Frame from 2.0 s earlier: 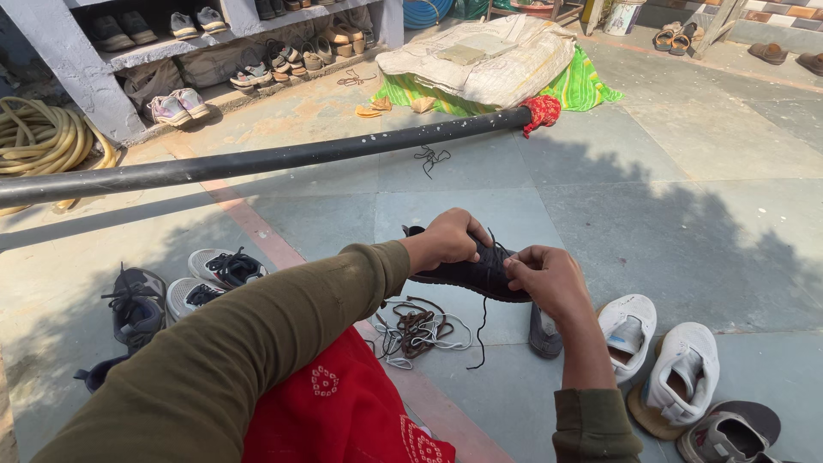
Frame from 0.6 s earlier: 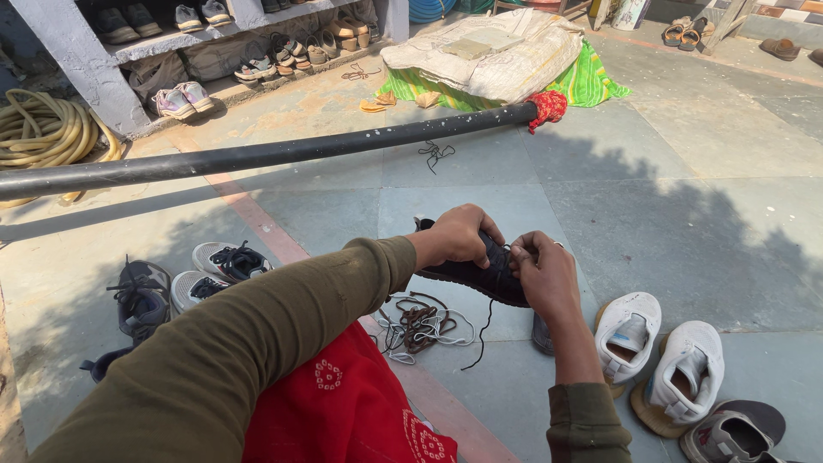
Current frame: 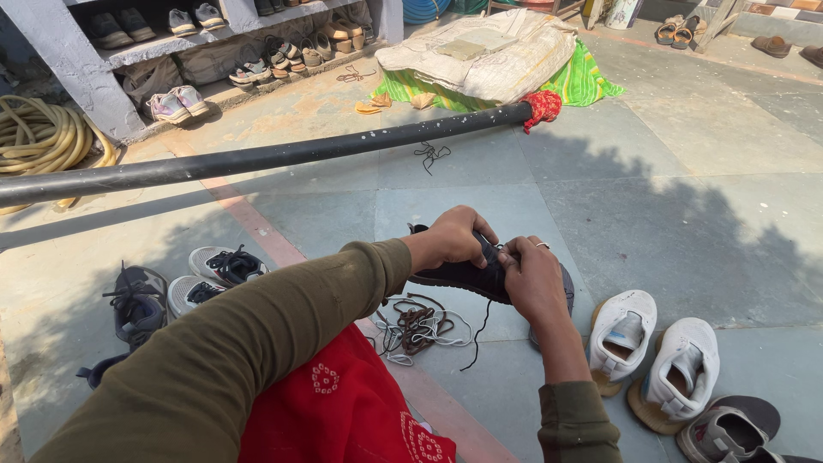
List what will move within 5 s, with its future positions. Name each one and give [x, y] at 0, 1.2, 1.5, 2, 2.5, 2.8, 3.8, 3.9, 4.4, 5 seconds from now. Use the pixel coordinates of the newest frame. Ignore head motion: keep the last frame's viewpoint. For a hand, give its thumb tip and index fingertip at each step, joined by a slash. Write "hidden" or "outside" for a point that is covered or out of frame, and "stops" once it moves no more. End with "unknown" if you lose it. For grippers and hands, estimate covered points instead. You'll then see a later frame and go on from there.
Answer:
dark grey knit shoe: [478, 274] [482, 219] [482, 218] [484, 215] [491, 217] [489, 211] [423, 184] [435, 185] [488, 187] [469, 210]
black shoelace: [492, 277] [494, 225] [498, 222] [501, 192] [506, 184] [505, 194] [429, 176] [442, 184] [500, 210] [514, 172]
left hand: [481, 266]/[493, 245] [484, 210]/[489, 194] [487, 209]/[488, 190] [491, 200]/[490, 184] [496, 190]/[491, 181] [495, 196]/[497, 182] [413, 185]/[411, 161] [424, 183]/[421, 154] [480, 181]/[478, 168] [463, 195]/[464, 182]
right hand: [504, 255]/[505, 259] [497, 208]/[497, 204] [502, 207]/[500, 203] [497, 208]/[506, 200] [507, 202]/[510, 192] [502, 215]/[506, 202] [621, 117]/[618, 126] [583, 140]/[582, 151] [503, 208]/[516, 220] [573, 128]/[562, 138]

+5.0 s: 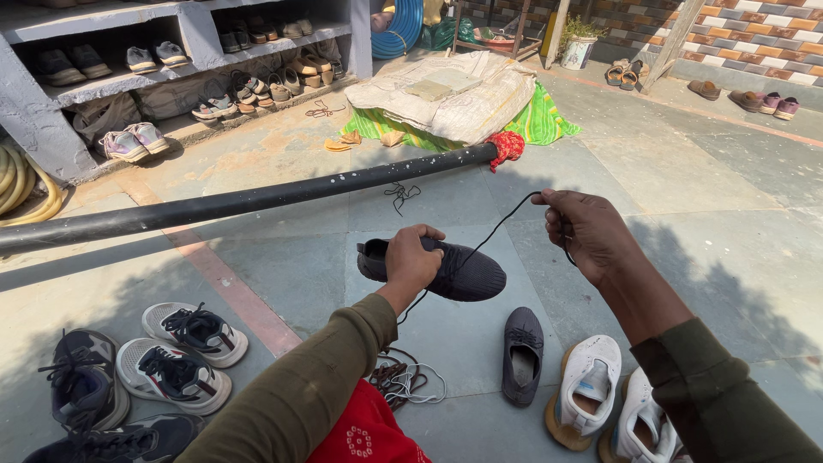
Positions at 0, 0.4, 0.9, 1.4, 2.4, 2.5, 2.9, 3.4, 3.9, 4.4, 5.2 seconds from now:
dark grey knit shoe: [446, 269] [451, 271] [458, 273] [458, 272] [468, 271] [471, 274] [476, 280] [480, 278] [482, 282] stops
black shoelace: [491, 235] [486, 234] [478, 253] [466, 257] [470, 262] [473, 266] [479, 264] [471, 296] [483, 301] [478, 300] [487, 280]
left hand: [440, 253]/[441, 239] [449, 252]/[454, 245] [454, 252]/[458, 243] [458, 250]/[461, 242] [468, 251]/[460, 217] [470, 256]/[459, 218] [476, 260]/[467, 220] [474, 253]/[465, 236] [480, 255]/[483, 255] [477, 249]/[484, 247] [479, 258]/[482, 244]
right hand: [548, 194]/[538, 203] [526, 205]/[513, 191] [496, 252]/[489, 239] [475, 278]/[472, 269] [483, 253]/[482, 250] [483, 253]/[485, 252] [486, 255]/[488, 258] [493, 262]/[498, 257] [496, 262]/[507, 261] [495, 260]/[503, 255] [492, 258]/[490, 259]

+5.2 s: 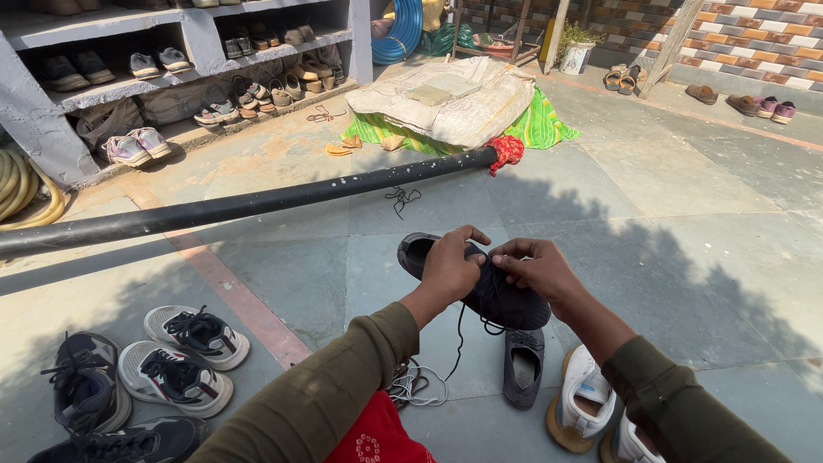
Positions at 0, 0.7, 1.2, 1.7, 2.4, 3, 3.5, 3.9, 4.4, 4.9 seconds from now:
dark grey knit shoe: [486, 286] [483, 298] [466, 289] [476, 286] [479, 266] [481, 269] [484, 273] [487, 274] stops
black shoelace: [490, 280] [487, 288] [505, 244] [490, 267] [488, 264] [490, 265] [493, 269] [496, 268] [497, 260] [498, 267]
left hand: [482, 258]/[484, 244] [477, 267]/[484, 258] [458, 258]/[465, 254] [467, 266]/[473, 246] [471, 280]/[477, 233] [480, 282]/[478, 237] [480, 285]/[481, 242] [483, 282]/[486, 243] [489, 276]/[488, 236] [490, 281]/[491, 241]
right hand: [495, 259]/[493, 260] [501, 268]/[500, 262] [601, 206]/[596, 209] [540, 223]/[539, 227] [499, 261]/[499, 253] [502, 265]/[497, 263] [503, 268]/[499, 268] [501, 271]/[501, 267] [507, 262]/[499, 253] [508, 269]/[502, 264]

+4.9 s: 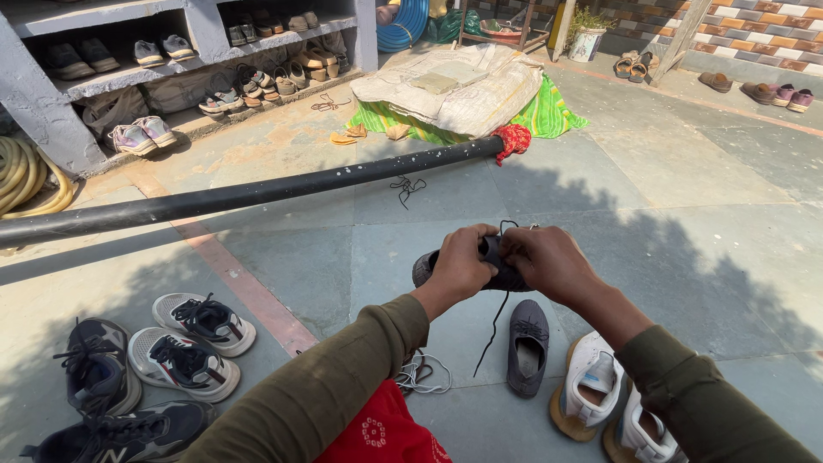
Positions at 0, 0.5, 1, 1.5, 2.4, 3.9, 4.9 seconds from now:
dark grey knit shoe: [495, 265] [492, 269] [487, 276] [485, 278] [437, 278] [435, 301] [566, 295]
black shoelace: [502, 257] [498, 268] [494, 274] [493, 276] [447, 269] [452, 285] [571, 287]
left hand: [494, 271]/[495, 231] [483, 273]/[487, 234] [480, 273]/[486, 238] [477, 273]/[478, 241] [432, 265]/[430, 244] [439, 267]/[446, 263] [555, 270]/[557, 257]
right hand: [512, 259]/[505, 254] [508, 260]/[499, 255] [501, 268]/[496, 257] [507, 268]/[498, 255] [456, 284]/[446, 268] [459, 283]/[450, 273] [669, 308]/[660, 288]

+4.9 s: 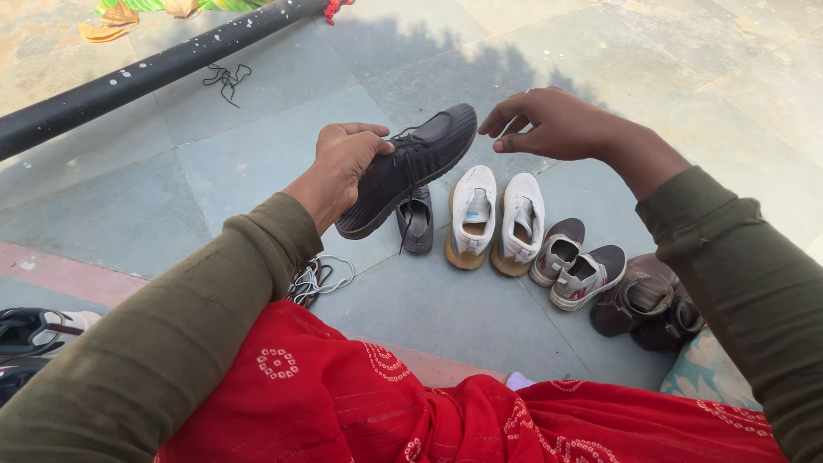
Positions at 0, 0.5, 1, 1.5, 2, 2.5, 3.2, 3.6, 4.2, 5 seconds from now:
dark grey knit shoe: [409, 167] [445, 207] [434, 179] [426, 163] [360, 131] [366, 145] [343, 160] [355, 170] [320, 200] [317, 189]
black shoelace: [411, 157] [453, 200] [442, 174] [436, 168] [410, 179] [374, 158] [393, 156] [392, 149] [360, 187] [367, 194]
left hand: [390, 145]/[390, 131] [431, 182]/[441, 175] [422, 165]/[433, 154] [409, 153]/[412, 131] [343, 134]/[338, 108] [346, 148]/[334, 112] [330, 151]/[320, 144] [339, 155]/[335, 138] [304, 182]/[289, 151] [306, 181]/[301, 157]
right hand: [496, 147]/[488, 131] [516, 187]/[511, 176] [452, 188]/[460, 188] [453, 212]/[459, 214] [496, 236]/[496, 238] [386, 175]/[399, 176] [433, 152]/[434, 154] [449, 89]/[446, 92] [376, 107]/[370, 114] [368, 126]/[359, 125]

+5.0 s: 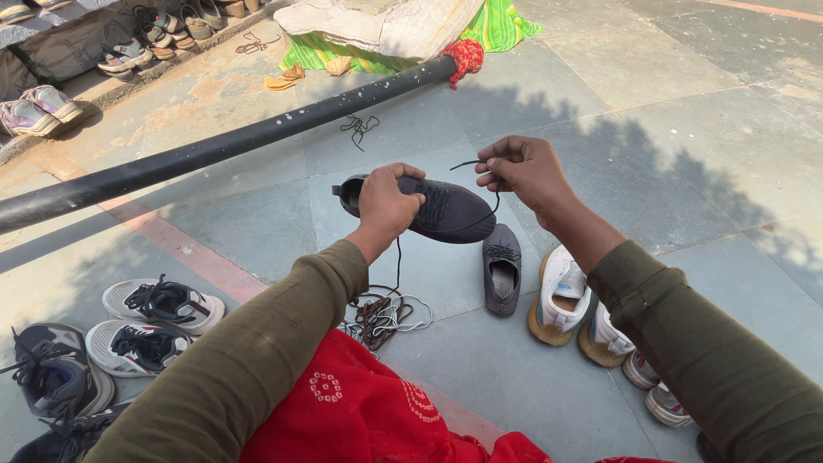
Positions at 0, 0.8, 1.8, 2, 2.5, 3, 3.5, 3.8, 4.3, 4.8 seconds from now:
dark grey knit shoe: [431, 208] [455, 216] [451, 215] [453, 219] [455, 213] [451, 213] [436, 220] [430, 224] [420, 241] [426, 273]
black shoelace: [476, 221] [459, 205] [457, 231] [456, 218] [456, 211] [454, 209] [435, 212] [431, 207] [457, 190] [449, 207]
left hand: [423, 199]/[423, 177] [439, 204]/[450, 179] [446, 205]/[447, 184] [446, 205]/[445, 189] [445, 193]/[453, 183] [440, 193]/[452, 177] [421, 196]/[429, 167] [412, 204]/[423, 175] [398, 219]/[416, 208] [431, 274]/[420, 244]
right hand: [492, 159]/[483, 156] [474, 179]/[467, 176] [460, 200]/[467, 204] [457, 203]/[459, 209] [457, 187]/[461, 192] [453, 189]/[459, 174] [439, 184]/[442, 186] [440, 163]/[439, 168] [552, 120]/[551, 117] [486, 119]/[486, 116]

